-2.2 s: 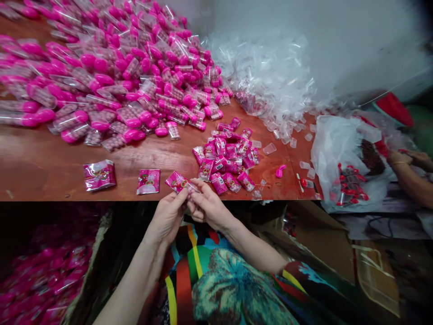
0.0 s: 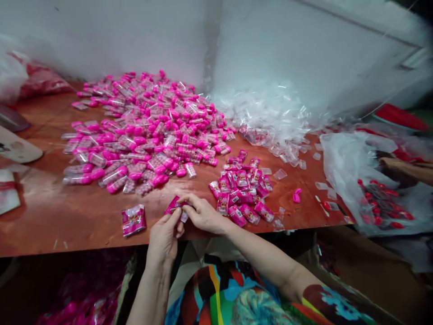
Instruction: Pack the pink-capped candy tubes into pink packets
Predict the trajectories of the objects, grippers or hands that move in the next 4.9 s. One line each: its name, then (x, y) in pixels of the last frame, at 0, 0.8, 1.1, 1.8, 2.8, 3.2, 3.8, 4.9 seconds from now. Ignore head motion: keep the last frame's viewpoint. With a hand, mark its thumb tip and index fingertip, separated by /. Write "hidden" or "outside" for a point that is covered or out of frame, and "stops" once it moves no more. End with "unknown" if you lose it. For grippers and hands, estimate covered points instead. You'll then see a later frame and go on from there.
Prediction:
pink-capped candy tube: (190, 169) (193, 169) (198, 202) (201, 218) (206, 222) (208, 229) (206, 224) (212, 224)
pink printed packet: (175, 208) (174, 196) (176, 203) (188, 217) (188, 216) (194, 213) (194, 217) (198, 218)
left hand: (187, 208)/(184, 216) (179, 194)/(172, 201) (179, 202)/(175, 207) (198, 212)/(197, 219) (204, 216)/(200, 227) (204, 222)/(205, 233) (200, 214)/(201, 225) (211, 220)/(212, 232)
right hand: (184, 206)/(177, 204) (197, 174)/(194, 169) (201, 196)/(195, 187) (201, 222)/(199, 206) (203, 229)/(200, 210) (208, 225)/(203, 213) (211, 231)/(204, 217) (211, 235)/(212, 218)

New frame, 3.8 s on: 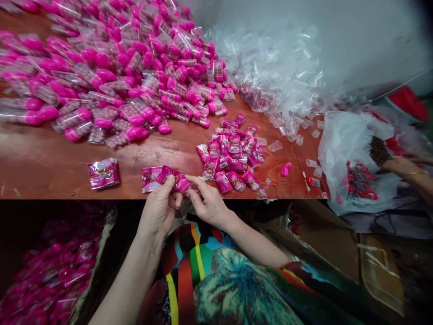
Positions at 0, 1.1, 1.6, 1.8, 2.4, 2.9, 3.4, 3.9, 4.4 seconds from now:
pink printed packet: (170, 177) (174, 178) (174, 177) (175, 179) (176, 178) (181, 182) (185, 183) hidden hidden
left hand: (178, 175)/(179, 186) (190, 182)/(190, 194) (189, 183)/(189, 197) (190, 183)/(190, 193) (187, 182)/(187, 199) (192, 187)/(191, 199) (197, 188)/(197, 203) (190, 190)/(194, 193) (150, 186)/(152, 187)
right hand: (189, 193)/(183, 178) (189, 197)/(193, 181) (189, 195)/(189, 178) (190, 199)/(189, 178) (191, 193)/(190, 180) (192, 191)/(187, 180) (194, 193)/(190, 184) (229, 165)/(214, 166) (154, 182)/(151, 171)

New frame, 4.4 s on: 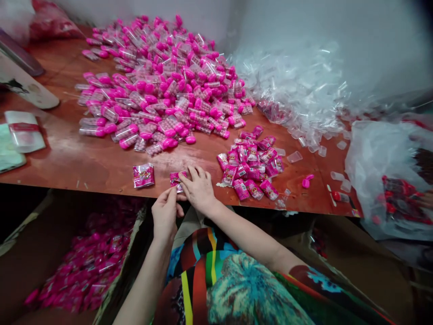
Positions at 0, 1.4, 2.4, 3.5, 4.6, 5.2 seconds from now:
pink-capped candy tube: hidden hidden (224, 126) (225, 172) (212, 183) (210, 187)
pink printed packet: (178, 181) (192, 172) (192, 156) (193, 177) (199, 179) (196, 175)
right hand: (181, 184)/(179, 175) (197, 175)/(195, 168) (226, 133)/(222, 130) (217, 171)/(217, 171) (208, 187)/(207, 176) (212, 194)/(214, 174)

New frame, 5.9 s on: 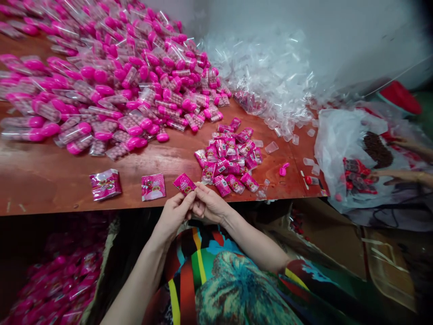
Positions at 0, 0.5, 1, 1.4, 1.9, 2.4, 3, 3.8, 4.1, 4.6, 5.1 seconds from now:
pink-capped candy tube: hidden hidden hidden hidden hidden (204, 111) (186, 168) (168, 203) (172, 206) (167, 203) (180, 193)
pink printed packet: (153, 187) (150, 188) (148, 187) (162, 175) (179, 148) (182, 149) (154, 177) (128, 206) (129, 214) (130, 204) (158, 182)
left hand: (198, 193)/(197, 204) (155, 193)/(160, 197) (152, 193)/(152, 199) (172, 177)/(167, 190) (184, 154)/(178, 152) (182, 158)/(176, 164) (159, 171)/(152, 181) (130, 196)/(144, 205) (139, 203)/(151, 212) (159, 196)/(164, 208) (174, 187)/(176, 196)
right hand: (194, 190)/(188, 190) (167, 188)/(162, 178) (156, 194)/(151, 186) (171, 176)/(164, 164) (183, 146)/(176, 145) (202, 117)/(206, 114) (186, 159)/(176, 167) (162, 212)/(162, 190) (168, 215)/(168, 194) (174, 210)/(170, 190) (178, 198)/(173, 181)

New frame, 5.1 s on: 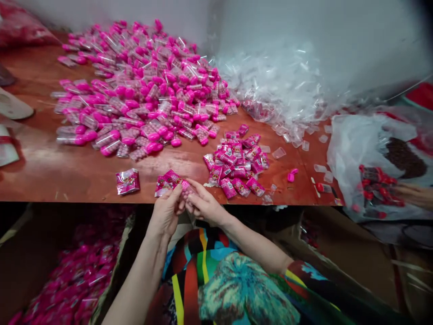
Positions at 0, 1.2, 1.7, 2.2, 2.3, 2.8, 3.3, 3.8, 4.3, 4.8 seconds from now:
pink printed packet: (171, 179) (188, 184) hidden hidden hidden hidden hidden hidden hidden hidden
pink-capped candy tube: (202, 137) (202, 137) (202, 137) (202, 137) (202, 137) (202, 137) (202, 137) (202, 137) (201, 130) (199, 164)
pink printed packet: hidden (163, 185) (162, 185) (164, 177) (170, 173) (184, 160) (173, 162) (175, 151) (169, 158) (164, 169)
left hand: (184, 185)/(185, 194) (197, 192)/(199, 199) (159, 190)/(161, 191) (171, 185)/(171, 191) (178, 181)/(174, 189) (191, 160)/(188, 165) (179, 159)/(175, 166) (183, 150)/(178, 154) (174, 158)/(168, 163) (168, 168)/(163, 173)
right hand: (187, 195)/(184, 180) (202, 187)/(199, 180) (165, 190)/(165, 180) (172, 183)/(166, 172) (179, 176)/(172, 166) (190, 158)/(183, 153) (182, 158)/(180, 151) (179, 151)/(176, 148) (199, 139)/(198, 134) (198, 165)/(195, 159)

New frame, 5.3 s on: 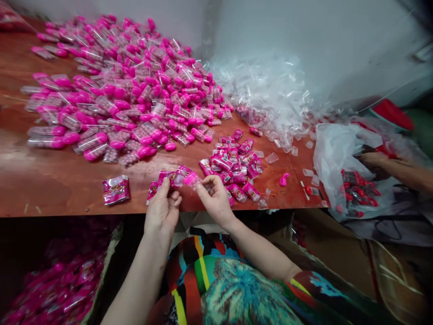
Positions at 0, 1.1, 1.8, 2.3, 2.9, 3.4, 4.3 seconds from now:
pink-capped candy tube: (194, 182) (193, 192) (191, 193) (196, 194) (195, 190) (197, 190) hidden
pink printed packet: (168, 179) (177, 180) (180, 182) (187, 190) (191, 188) (195, 188) hidden
left hand: (172, 177)/(168, 184) (180, 177)/(179, 189) (182, 181)/(183, 192) (196, 188)/(195, 197) (198, 190)/(195, 193) (202, 189)/(191, 178) (187, 182)/(183, 181)
right hand: (198, 185)/(202, 183) (196, 197)/(201, 196) (194, 202)/(198, 198) (198, 196)/(201, 194) (200, 199)/(197, 188) (204, 195)/(205, 190) (186, 172)/(190, 170)

